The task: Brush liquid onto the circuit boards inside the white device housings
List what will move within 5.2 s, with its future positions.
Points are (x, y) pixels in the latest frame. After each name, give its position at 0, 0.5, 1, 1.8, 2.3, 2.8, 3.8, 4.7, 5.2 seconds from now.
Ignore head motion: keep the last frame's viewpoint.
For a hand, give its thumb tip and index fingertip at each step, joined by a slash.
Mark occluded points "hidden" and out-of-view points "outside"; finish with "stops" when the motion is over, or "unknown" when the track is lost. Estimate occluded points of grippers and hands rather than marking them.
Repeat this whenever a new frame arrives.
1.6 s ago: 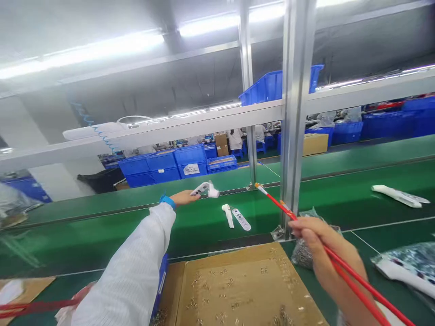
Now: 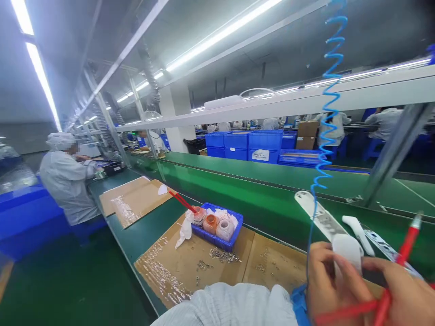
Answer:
pair of red brushes: (391, 290) (397, 308) (401, 325) outside (325, 234) (233, 211) (269, 255) hidden hidden
white device housing with circuit board: (336, 243) (344, 251) (350, 294) (291, 260) (175, 263) (155, 269) (155, 287) outside (261, 320)
left hand: (349, 262)/(341, 258) outside/(400, 313) (360, 266)/(367, 292) (296, 238)/(294, 236) (184, 254)/(184, 240) (163, 260)/(162, 254) (165, 273)/(164, 262) (272, 313)/(258, 283) (269, 293)/(259, 273)
right hand: (345, 279)/(350, 271) (389, 267)/(382, 269) (373, 269)/(363, 261) (373, 255)/(340, 250) (282, 223)/(285, 224) (228, 214)/(230, 216) (245, 238)/(244, 245) unknown

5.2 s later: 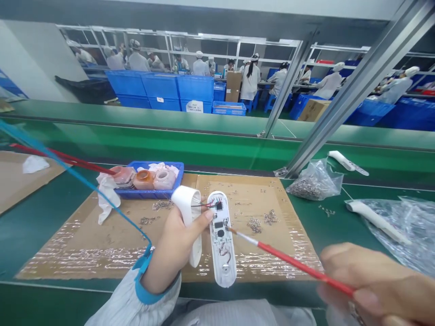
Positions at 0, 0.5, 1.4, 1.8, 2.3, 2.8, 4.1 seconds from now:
pair of red brushes: (315, 275) (291, 290) (310, 280) (345, 227) (252, 214) (259, 212) (253, 199)
white device housing with circuit board: (207, 232) (217, 228) (229, 223) (215, 206) (199, 199) (195, 200) (195, 186)
left hand: (212, 211)/(202, 202) (218, 209)/(208, 200) (227, 207)/(217, 200) (211, 190)/(204, 187) (195, 190)/(193, 185) (196, 191)/(192, 186) (195, 175)/(188, 170)

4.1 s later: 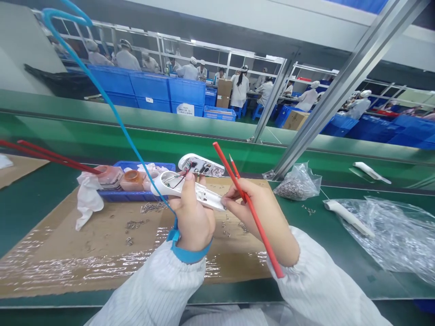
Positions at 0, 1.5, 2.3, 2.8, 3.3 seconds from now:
pair of red brushes: (246, 197) (401, 257) (371, 218) (397, 236) (331, 220)
white device housing with circuit board: (196, 181) (239, 151) (268, 154) stops
white device housing with circuit board: (349, 217) (349, 217) (354, 207) (352, 201) (289, 180)
left hand: (191, 174)/(184, 169) (250, 155)/(246, 156) (281, 192)/(275, 196) (368, 233)/(341, 197) (284, 175)/(286, 174)
right hand: (227, 201)/(229, 202) (381, 239)/(383, 250) (370, 216)/(368, 217) (381, 217)/(374, 219) (323, 202)/(317, 209)

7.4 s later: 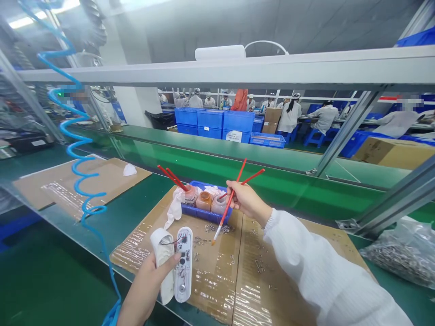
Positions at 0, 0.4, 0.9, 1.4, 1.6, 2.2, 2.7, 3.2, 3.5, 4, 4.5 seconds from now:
pair of red brushes: hidden (251, 188) (259, 190) (290, 194) (303, 204) (309, 232) (312, 237) (304, 241) (290, 239) (303, 252) (278, 259)
white device housing with circuit board: (174, 264) (176, 263) (177, 268) (184, 261) (194, 247) (206, 249) (207, 253) (204, 229) (204, 229) (205, 226) (206, 226)
left hand: (181, 249)/(178, 248) (184, 248)/(182, 248) (183, 253)/(183, 247) (192, 248)/(189, 243) (200, 237)/(196, 231) (213, 241)/(208, 237) (214, 243)/(208, 239) (211, 222)/(205, 214) (211, 223)/(203, 215) (208, 213)/(203, 205) (210, 211)/(203, 199)

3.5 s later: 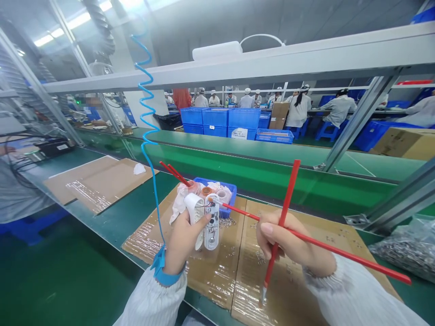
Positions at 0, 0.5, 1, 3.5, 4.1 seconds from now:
pair of red brushes: (281, 227) (292, 239) (268, 245) hidden (326, 270)
white device housing with circuit board: (204, 221) (205, 218) (207, 218) (271, 206) (289, 187)
left hand: (211, 215)/(204, 208) (207, 206)/(204, 199) (209, 204)/(204, 193) (266, 192)/(272, 186) (282, 176)/(285, 167)
right hand: (261, 224)/(271, 257) (269, 239)/(287, 270) (251, 249)/(276, 265) unknown

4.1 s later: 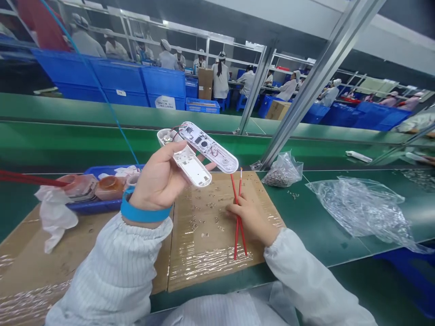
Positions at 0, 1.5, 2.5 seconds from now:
pair of red brushes: (239, 210) (286, 208) (247, 202)
white device housing with circuit board: (197, 154) (215, 167) (200, 172)
left hand: (188, 143)/(190, 132) (218, 163)/(213, 148) (209, 170)/(205, 162)
right hand: (229, 209)/(227, 213) (268, 187)/(265, 188) (231, 185)/(230, 189)

